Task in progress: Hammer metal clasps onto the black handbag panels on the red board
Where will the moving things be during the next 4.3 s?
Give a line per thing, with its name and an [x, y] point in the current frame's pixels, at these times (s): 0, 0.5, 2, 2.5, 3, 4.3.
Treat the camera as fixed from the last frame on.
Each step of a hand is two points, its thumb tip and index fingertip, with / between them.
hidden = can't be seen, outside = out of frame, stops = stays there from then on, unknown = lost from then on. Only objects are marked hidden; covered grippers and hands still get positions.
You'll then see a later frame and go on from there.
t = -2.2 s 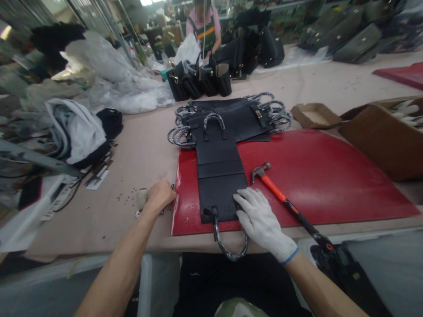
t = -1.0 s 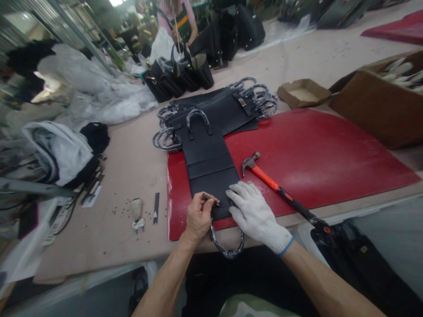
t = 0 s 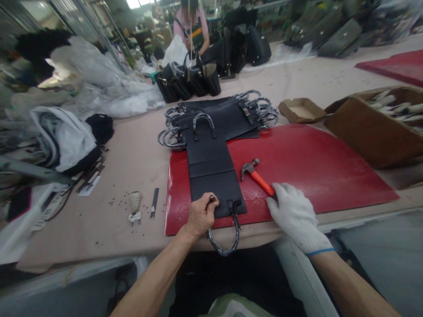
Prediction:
claw hammer with orange and black handle: [274, 195] [281, 187] hidden hidden [277, 189] [277, 189]
thin metal punch rod: [213, 199] [214, 200] hidden hidden [218, 204] [165, 190]
right hand: [268, 195]/[271, 185] [275, 186]/[274, 189] unknown

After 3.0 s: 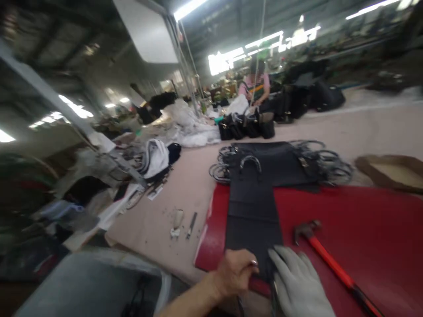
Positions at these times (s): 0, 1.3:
thin metal punch rod: [253, 263] [203, 221]
left hand: [258, 264]/[257, 265] [201, 223]/[200, 227]

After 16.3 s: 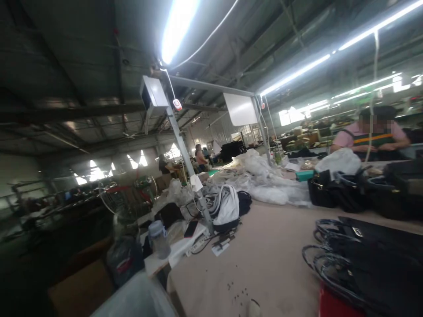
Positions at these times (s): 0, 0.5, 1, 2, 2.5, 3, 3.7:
black handbag panel with metal clasp: [387, 257] [387, 257] [387, 257] [387, 257] [387, 257] outside outside

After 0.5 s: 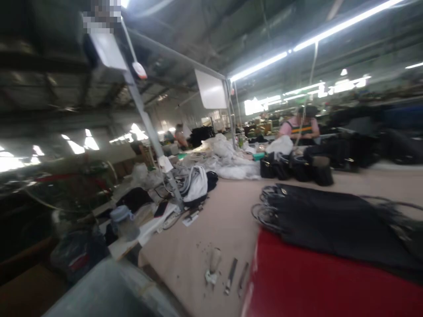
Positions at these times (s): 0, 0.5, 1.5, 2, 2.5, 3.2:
black handbag panel with metal clasp: [334, 225] [334, 225] [334, 225] [334, 225] [328, 254] [319, 304]

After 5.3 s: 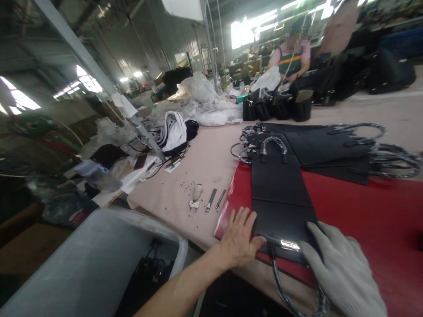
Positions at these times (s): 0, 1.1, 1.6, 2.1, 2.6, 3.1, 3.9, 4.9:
white tape-wrapped pronged punch: [196, 195] [196, 195] [196, 195] [196, 195] [196, 193] [207, 201] [238, 223] [248, 230]
left hand: [262, 239]/[253, 213] [266, 169]/[265, 164] [263, 190]/[259, 175] [265, 211]/[266, 199] [200, 195]/[194, 195] unknown
right hand: [308, 240]/[307, 225] [306, 241]/[310, 227] [309, 241]/[310, 225] [294, 244]/[300, 224] [295, 246]/[299, 224] stops

